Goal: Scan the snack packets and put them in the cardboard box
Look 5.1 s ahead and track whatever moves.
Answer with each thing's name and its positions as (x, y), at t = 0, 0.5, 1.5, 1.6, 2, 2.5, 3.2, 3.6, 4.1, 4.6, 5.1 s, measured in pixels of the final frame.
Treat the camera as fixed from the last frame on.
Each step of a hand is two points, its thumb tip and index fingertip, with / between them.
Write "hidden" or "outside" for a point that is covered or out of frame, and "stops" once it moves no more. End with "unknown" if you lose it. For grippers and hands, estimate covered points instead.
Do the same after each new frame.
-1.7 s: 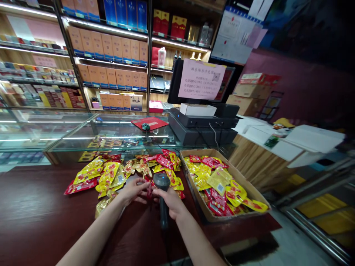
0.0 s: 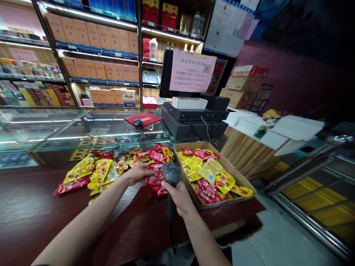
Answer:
black handheld barcode scanner: (171, 183) (212, 166) (192, 164) (182, 164) (168, 162) (169, 167) (167, 191) (166, 190) (175, 181) (226, 180) (219, 187)
red snack packet: (156, 174) (184, 160) (215, 168) stops
red snack packet: (157, 156) (157, 156) (157, 156) (157, 156) (157, 156) (156, 155) (161, 161) (161, 161) (162, 163) (201, 168) (204, 186)
left hand: (156, 173)/(156, 168) (179, 135)/(191, 153) (160, 131)/(172, 147) (151, 134)/(163, 149) (145, 147)/(149, 154) (156, 155)/(153, 157) (158, 158)/(156, 160) (158, 158)/(156, 160) (160, 160)/(157, 163) (191, 147)/(195, 154) (166, 154)/(170, 158)
right hand: (160, 181)/(162, 180) (203, 160)/(202, 157) (184, 161)/(183, 158) (174, 161)/(175, 159) (160, 160)/(161, 158) (161, 164)/(161, 162) (156, 191)/(160, 191) (156, 190)/(160, 191) (165, 181)/(168, 174) (216, 175)/(212, 170) (210, 185)/(209, 182)

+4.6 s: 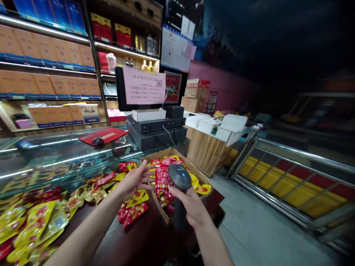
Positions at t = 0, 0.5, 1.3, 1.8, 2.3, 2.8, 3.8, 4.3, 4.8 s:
black handheld barcode scanner: (180, 188) (177, 196) (143, 211) (123, 208) (115, 225) (114, 224) (160, 172) (195, 157) (148, 174)
red snack packet: (162, 180) (169, 196) stops
red snack packet: (135, 214) (135, 214) (133, 212) (121, 202) (114, 187) (115, 184) (145, 169) (181, 171) (181, 171)
left hand: (147, 162)/(155, 167) (125, 174)/(133, 177) (126, 212)/(128, 203) (114, 214)/(116, 208) (107, 189)/(106, 187) (109, 187)/(112, 180) (134, 154)/(144, 163) (165, 139)/(170, 150) (118, 155)/(132, 164)
right hand: (169, 187)/(169, 181) (168, 197)/(169, 193) (133, 211)/(136, 203) (109, 217)/(113, 206) (99, 232)/(106, 229) (98, 231)/(104, 226) (151, 173)/(153, 170) (188, 154)/(189, 154) (139, 176)/(141, 173)

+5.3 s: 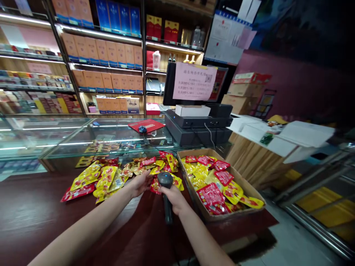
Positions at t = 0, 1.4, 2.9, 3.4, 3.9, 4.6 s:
black handheld barcode scanner: (166, 189) (166, 188) (164, 178) (175, 171) (220, 155) (175, 165)
red snack packet: (155, 187) (156, 189) (151, 173) (161, 172) (202, 159) (200, 164)
left hand: (152, 170)/(157, 175) (152, 176)/(154, 185) (155, 172)/(155, 168) (156, 151)/(163, 165) (190, 130)/(199, 147) (147, 139)/(155, 152)
right hand: (157, 189)/(158, 183) (160, 189)/(159, 187) (155, 179)/(158, 182) (166, 168)/(167, 167) (211, 149)/(213, 151) (166, 162)/(170, 163)

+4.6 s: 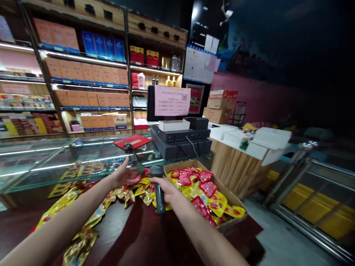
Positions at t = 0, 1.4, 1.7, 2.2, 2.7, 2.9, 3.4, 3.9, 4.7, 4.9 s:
black handheld barcode scanner: (158, 182) (158, 202) (157, 200) (152, 188) (158, 185) (160, 185) (195, 180) (176, 191) (139, 213) (146, 208)
red snack packet: (134, 180) (143, 188) (141, 186) (142, 183) (146, 181) (147, 182) (180, 178) (185, 179) stops
left hand: (129, 158)/(139, 169) (141, 192)/(141, 190) (141, 183)/(141, 182) (146, 179)/(146, 176) (147, 178)/(148, 178) (141, 172)/(151, 178) (169, 162)/(182, 172) (150, 173)/(152, 178) (131, 214)/(133, 207) (133, 208)/(134, 205)
right hand: (149, 180)/(152, 181) (156, 194)/(154, 192) (150, 197)/(150, 196) (144, 187)/(146, 193) (149, 183)/(150, 182) (151, 181)/(153, 178) (187, 172)/(187, 171) (169, 186)/(167, 183) (130, 215)/(131, 211) (136, 210)/(136, 206)

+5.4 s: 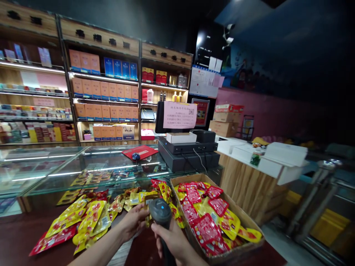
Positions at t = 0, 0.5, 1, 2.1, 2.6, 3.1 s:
black handheld barcode scanner: (161, 221) (162, 220) (186, 214) hidden (153, 218) (155, 231)
gold snack packet: (148, 209) (151, 204) (165, 208) (209, 197) stops
left hand: (153, 211)/(151, 207) (156, 212)/(156, 205) (163, 194)/(171, 203) (142, 187)/(147, 196) (144, 204)/(144, 209) (144, 205)/(139, 208)
right hand: (150, 223)/(155, 232) (152, 222)/(156, 231) (176, 212)/(176, 205) unknown

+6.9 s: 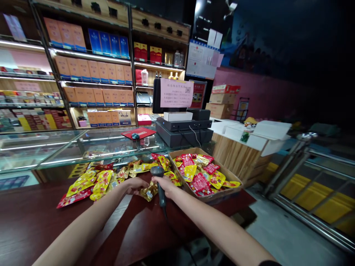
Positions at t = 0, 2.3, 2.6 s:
black handheld barcode scanner: (159, 180) (197, 161) (174, 176)
gold snack packet: (149, 192) (178, 155) (186, 166)
left hand: (151, 188)/(148, 186) (177, 154)/(177, 156) (168, 177)/(173, 174)
right hand: (152, 180)/(153, 180) (190, 158)/(192, 161) (168, 175)/(168, 173)

